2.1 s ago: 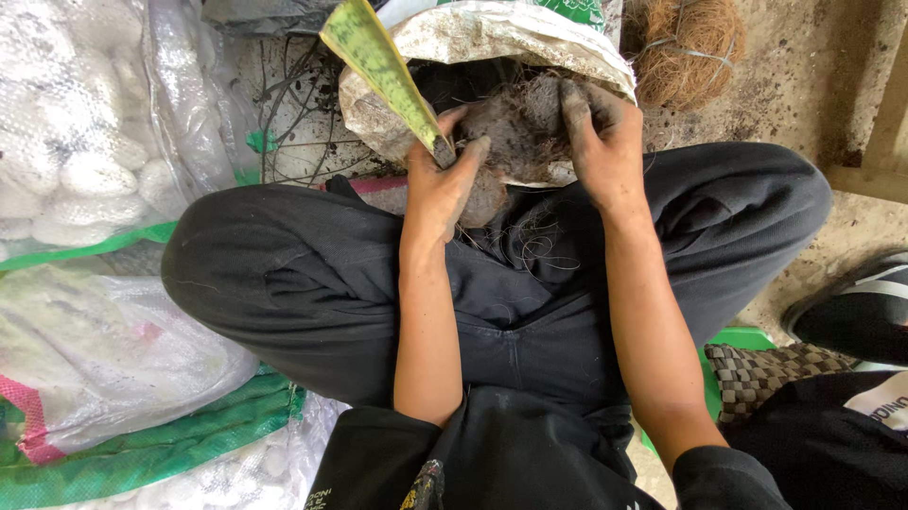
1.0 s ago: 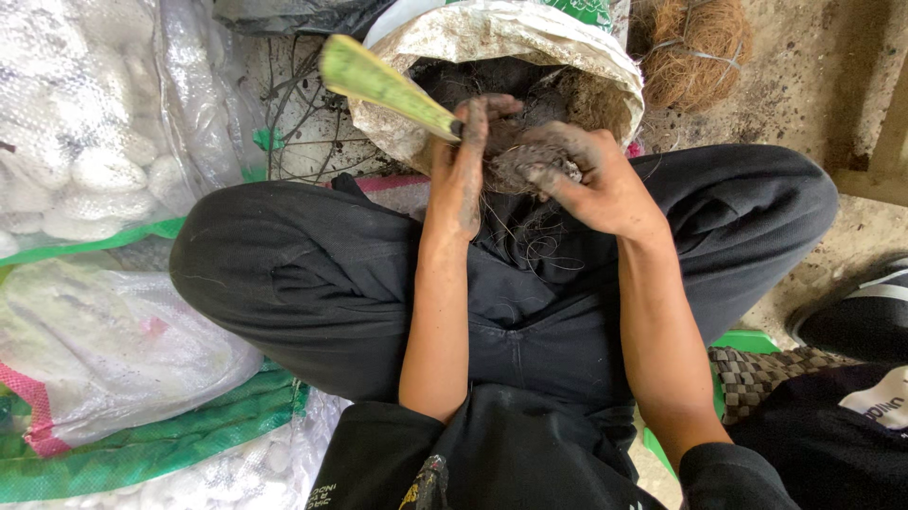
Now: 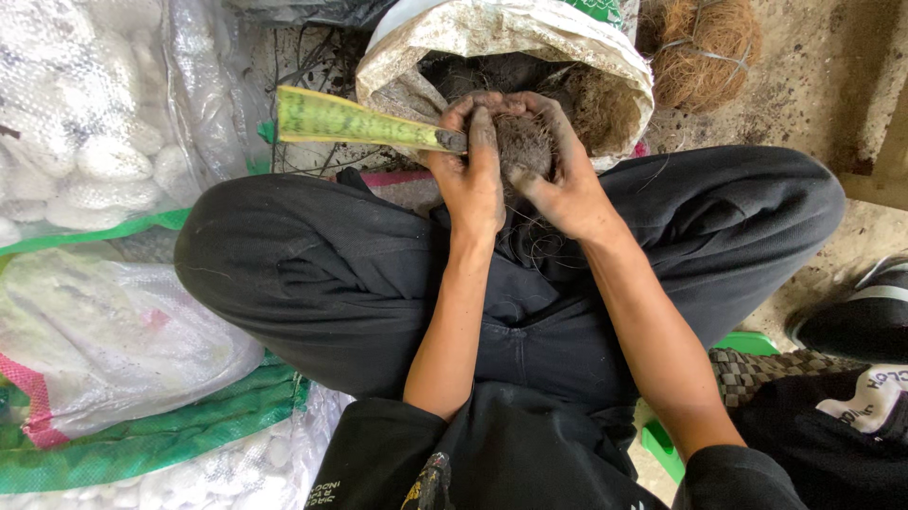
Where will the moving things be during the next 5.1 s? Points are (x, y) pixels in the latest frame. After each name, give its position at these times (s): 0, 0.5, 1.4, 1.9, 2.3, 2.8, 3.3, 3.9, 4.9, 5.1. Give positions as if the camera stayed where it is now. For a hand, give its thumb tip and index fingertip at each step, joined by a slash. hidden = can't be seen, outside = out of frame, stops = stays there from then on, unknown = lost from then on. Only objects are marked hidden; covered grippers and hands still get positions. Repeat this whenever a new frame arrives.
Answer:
snake plant with soil root ball: (511, 149) (511, 164) (514, 173) (507, 173) (511, 176) (491, 165) (519, 159) (528, 163) (534, 171) (543, 164)
left hand: (487, 117)/(491, 103) (491, 135)/(496, 109) (517, 134)/(518, 107) (475, 122)/(493, 85) (487, 140)/(492, 69) (401, 134)/(462, 124) (486, 122)/(518, 99) (505, 117)/(541, 100) (527, 137)/(548, 133) (518, 134)/(562, 133)
right hand: (509, 176)/(518, 99) (531, 149)/(526, 107) (538, 128)/(516, 116) (517, 148)/(501, 141) (521, 142)/(496, 140) (484, 201)/(507, 120) (533, 163)/(530, 118) (566, 151)/(552, 133) (549, 161)/(560, 109) (603, 160)/(591, 69)

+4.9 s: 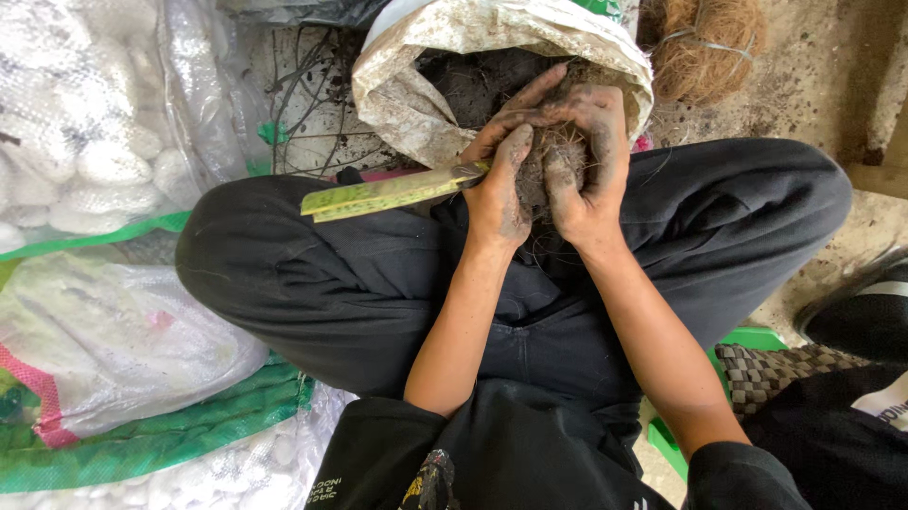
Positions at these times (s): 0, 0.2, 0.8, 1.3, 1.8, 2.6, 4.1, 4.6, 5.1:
snake plant with soil root ball: (535, 167) (543, 161) (532, 156) (527, 159) (533, 161) (537, 168) (557, 182) (541, 163) (552, 171)
left hand: (527, 133)/(549, 129) (518, 131)/(563, 128) (500, 124)/(539, 102) (481, 138)/(491, 68) (507, 128)/(509, 74) (535, 198)/(552, 91) (546, 142)/(553, 128) (516, 124)/(535, 86) (518, 162)/(524, 94)
right hand: (550, 157)/(560, 105) (604, 156)/(592, 64) (578, 168)/(541, 153) (641, 137)/(578, 59) (555, 142)/(541, 123) (537, 183)/(520, 131) (611, 129)/(577, 70) (550, 169)/(537, 133) (617, 139)/(590, 60)

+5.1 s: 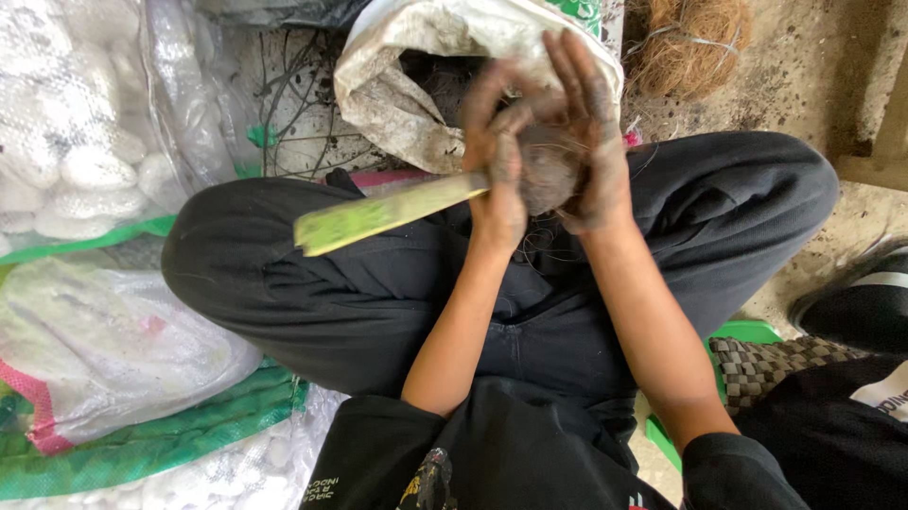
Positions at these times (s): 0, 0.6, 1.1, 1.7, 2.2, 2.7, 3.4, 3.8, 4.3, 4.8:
snake plant with soil root ball: (539, 169) (519, 163) (537, 170) (549, 161) (523, 158) (517, 166) (536, 177) (530, 168) stops
left hand: (505, 160)/(510, 92) (491, 119)/(520, 95) (507, 146)/(526, 112) (549, 137)/(561, 132) (496, 121)/(492, 86) (475, 117)/(521, 97) (518, 154)/(551, 147) (493, 133)/(514, 85) (488, 148)/(523, 130) (484, 125)/(540, 101)
right hand: (601, 135)/(573, 57) (530, 176)/(515, 129) (569, 159)/(534, 99) (631, 141)/(600, 70) (524, 166)/(518, 102) (496, 202)/(508, 156) (572, 145)/(528, 106) (560, 141)/(532, 128) (618, 143)/(564, 72) (562, 185)/(544, 143)

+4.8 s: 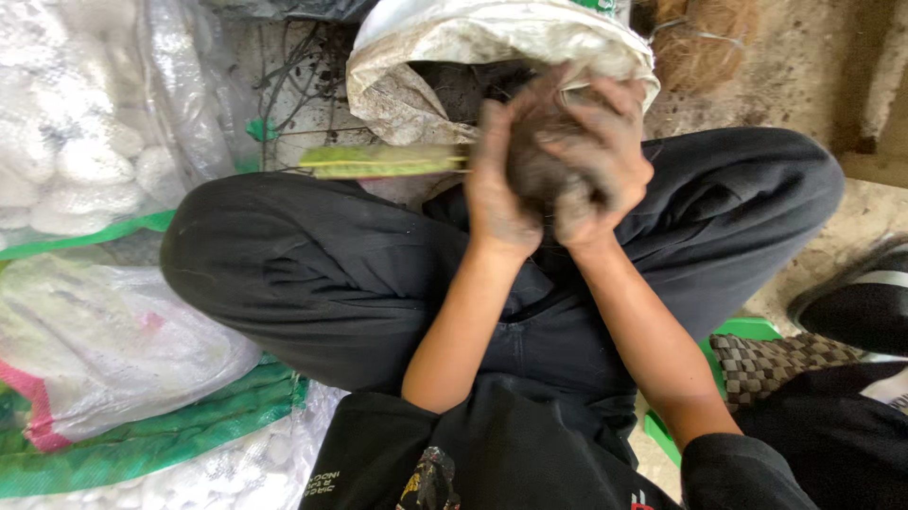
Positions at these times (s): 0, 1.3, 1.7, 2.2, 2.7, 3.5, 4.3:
snake plant with soil root ball: (535, 159) (527, 170) (532, 179) (522, 165) (537, 178) (516, 176) (530, 184)
left hand: (487, 120)/(544, 95) (494, 126)/(527, 129) (523, 146)/(492, 58) (497, 119)/(521, 83) (529, 136)/(547, 133) (478, 122)/(520, 114) (488, 145)/(463, 77)
right hand: (566, 181)/(548, 139) (630, 176)/(599, 48) (570, 166)/(506, 115) (529, 148)/(513, 123) (561, 134)/(591, 54) (539, 216)/(506, 138) (530, 173)/(508, 152)

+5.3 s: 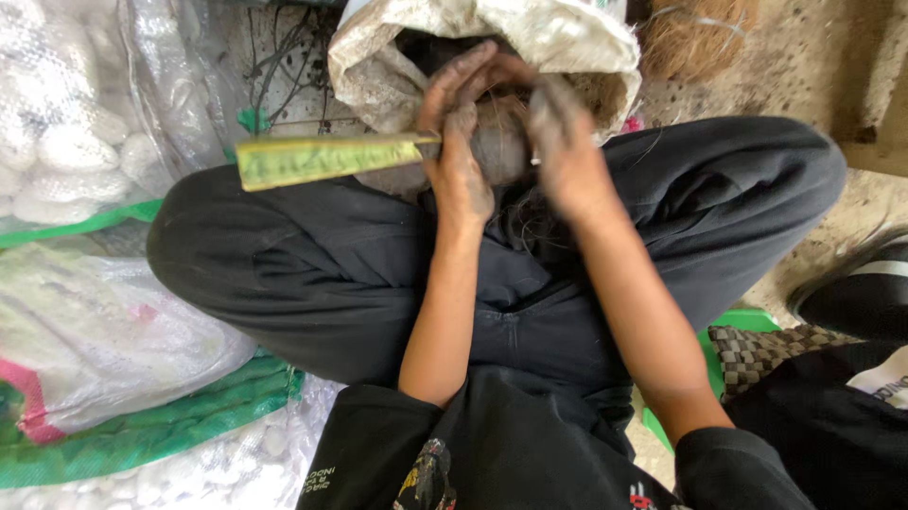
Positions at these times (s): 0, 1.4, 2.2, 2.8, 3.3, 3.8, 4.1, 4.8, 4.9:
snake plant with soil root ball: (495, 142) (493, 167) (496, 167) (475, 158) (507, 147) (541, 155) (537, 141) (502, 113) (475, 108)
clump of dark fibrous soil: hidden (547, 101) (541, 104) (586, 69) (539, 143) (580, 175) (565, 187) (526, 211) (508, 209)
left hand: (463, 107)/(473, 62) (523, 119)/(505, 98) (530, 128)/(493, 101) (485, 95)/(483, 80) (474, 104)/(513, 81) (574, 237)/(515, 71) (570, 165)/(525, 61) (524, 106)/(461, 75) (498, 102)/(425, 84)
right hand: (533, 101)/(510, 78) (559, 105)/(566, 52) (555, 80)/(542, 72) (625, 48)/(594, 33) (541, 148)/(514, 122) (646, 64)/(638, 54) (676, 54)/(641, 52) (593, 141)/(570, 122) (557, 162)/(536, 154)

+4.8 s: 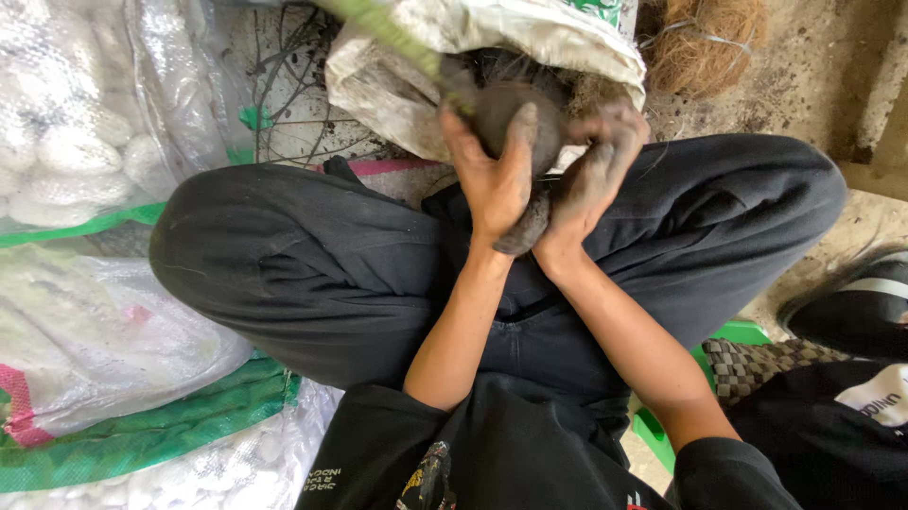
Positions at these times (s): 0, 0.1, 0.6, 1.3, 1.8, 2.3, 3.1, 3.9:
snake plant with soil root ball: (508, 120) (481, 115) (526, 148) (523, 153) (533, 160) (534, 155) (528, 118) (529, 146)
clump of dark fibrous soil: (531, 221) (513, 219) (592, 138) (559, 128) hidden hidden hidden hidden
left hand: (531, 115)/(468, 81) (505, 110)/(431, 88) (507, 132)/(518, 75) (530, 134)/(524, 87) (514, 143)/(532, 91) (516, 141)/(525, 93) (513, 115)/(498, 62) (547, 123)/(554, 97)
right hand: (601, 155)/(577, 133) (565, 175)/(542, 164) (639, 118)/(605, 128) (582, 128)/(557, 80) (558, 123)/(534, 93) (550, 129)/(536, 94) (534, 142)/(557, 59) (577, 131)/(550, 100)

